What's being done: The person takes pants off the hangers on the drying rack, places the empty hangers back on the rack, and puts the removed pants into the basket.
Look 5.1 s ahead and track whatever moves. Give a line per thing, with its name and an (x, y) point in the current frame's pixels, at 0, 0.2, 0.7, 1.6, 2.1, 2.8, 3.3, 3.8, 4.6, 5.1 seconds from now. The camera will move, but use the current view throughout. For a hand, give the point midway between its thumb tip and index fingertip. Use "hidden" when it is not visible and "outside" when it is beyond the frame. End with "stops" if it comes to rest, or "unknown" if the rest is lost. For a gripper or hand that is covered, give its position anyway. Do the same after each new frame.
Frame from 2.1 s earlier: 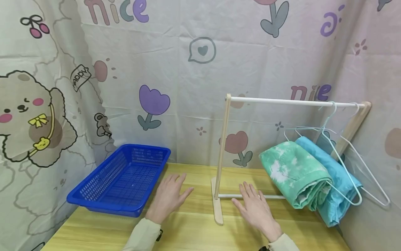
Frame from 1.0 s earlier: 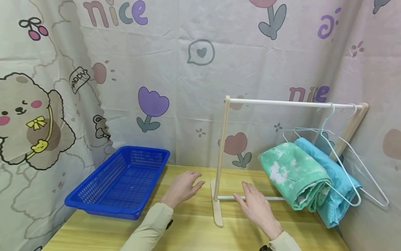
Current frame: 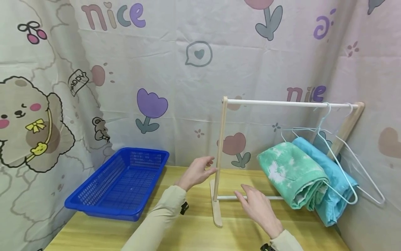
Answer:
green tie-dye pants: (291, 174) (291, 174) (291, 174) (291, 174) (291, 174) (285, 169) (279, 169) (278, 164) (272, 155) (277, 170)
pale mint wire hanger: (321, 150) (321, 150) (321, 150) (321, 150) (321, 150) (311, 146) (306, 145) (305, 143) (302, 137) (301, 148)
right hand: (235, 190) (237, 189) (249, 184) (290, 163) (322, 157) (326, 160) (324, 160) (323, 160) (320, 158) (322, 168)

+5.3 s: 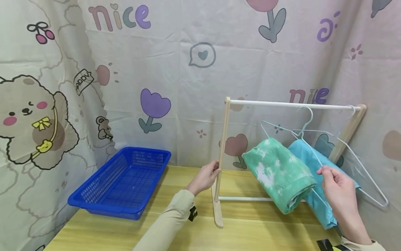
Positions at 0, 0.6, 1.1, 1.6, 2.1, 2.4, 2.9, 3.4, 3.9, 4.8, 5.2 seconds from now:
green tie-dye pants: (279, 174) (272, 180) (266, 182) (262, 182) (262, 184) (263, 184) (258, 184) (258, 184) (262, 183) (263, 181) (261, 175)
pale mint wire hanger: (300, 152) (290, 156) (283, 157) (279, 156) (279, 158) (282, 158) (279, 160) (279, 164) (283, 169) (283, 176) (283, 178)
left hand: (218, 169) (218, 175) (233, 191) (239, 186) (249, 190) (247, 189) (246, 183) (246, 182) (250, 180) (254, 169) (251, 163)
right hand: (320, 172) (304, 172) (295, 174) (290, 173) (290, 175) (291, 177) (290, 184) (290, 188) (295, 191) (292, 194) (290, 196)

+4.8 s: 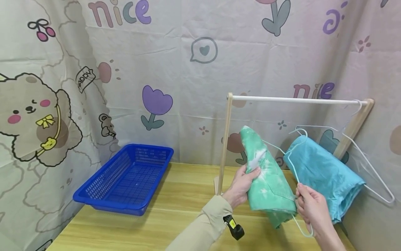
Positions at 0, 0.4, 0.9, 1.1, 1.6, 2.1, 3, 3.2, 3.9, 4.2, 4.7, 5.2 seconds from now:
green tie-dye pants: (266, 178) (264, 173) (263, 171) (263, 169) (265, 158) (270, 152) (256, 167) (251, 169) (237, 181) (233, 181) (222, 182) (210, 182)
pale mint wire hanger: (286, 173) (286, 175) (287, 175) (286, 175) (292, 176) (300, 175) (293, 177) (291, 176) stops
left hand: (257, 166) (254, 160) (255, 158) (255, 156) (255, 143) (253, 132) (249, 148) (247, 152) (235, 169) (229, 170) (217, 172) (202, 171)
right hand: (296, 191) (293, 193) (290, 186) (290, 182) (292, 188) (297, 187) (299, 179) (299, 179) (296, 179) stops

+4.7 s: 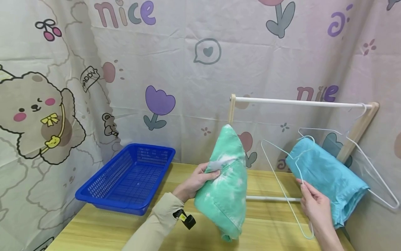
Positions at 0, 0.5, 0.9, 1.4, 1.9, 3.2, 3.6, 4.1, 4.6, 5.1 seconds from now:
green tie-dye pants: (224, 183) (212, 183) (204, 184) (192, 183) (176, 173) (160, 146) (150, 140) (141, 135) (135, 133) (134, 130)
pale mint wire hanger: (291, 178) (291, 178) (291, 179) (291, 179) (288, 180) (286, 180) (286, 181) (284, 182) (281, 183) (279, 182)
left hand: (219, 173) (204, 171) (191, 170) (176, 166) (163, 158) (142, 133) (132, 126) (120, 123) (116, 120) (117, 117)
right hand: (299, 182) (298, 181) (298, 182) (297, 183) (294, 183) (293, 184) (292, 185) (289, 186) (287, 186) (284, 185)

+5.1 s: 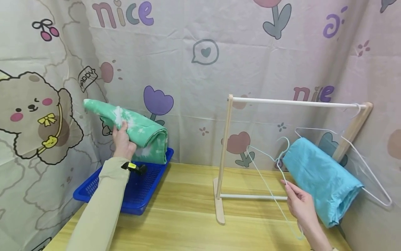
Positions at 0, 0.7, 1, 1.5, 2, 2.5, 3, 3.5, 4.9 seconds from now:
green tie-dye pants: (132, 130) (136, 141) (133, 147) (132, 155) (130, 162) (124, 169) (126, 174) (126, 178) (127, 178)
left hand: (115, 118) (119, 134) (114, 141) (116, 151) (112, 155) (116, 168) (114, 184) (119, 171) (130, 183)
right hand: (281, 184) (280, 188) (278, 188) (277, 189) (277, 189) stops

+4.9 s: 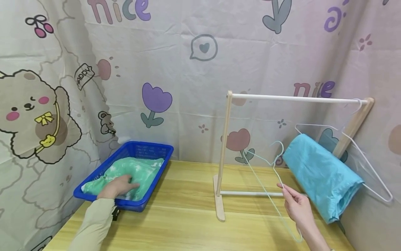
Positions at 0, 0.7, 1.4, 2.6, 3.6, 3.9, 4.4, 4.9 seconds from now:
pale mint wire hanger: (273, 183) (275, 182) (277, 181) (277, 179) (277, 178) (279, 176) (284, 173) (289, 167)
left hand: (129, 182) (149, 179) (165, 173) (201, 169) (215, 164) (217, 162) (221, 161) (220, 162)
right hand: (279, 188) (281, 187) (282, 185) (283, 184) (283, 183) (284, 181) (290, 177) (295, 171)

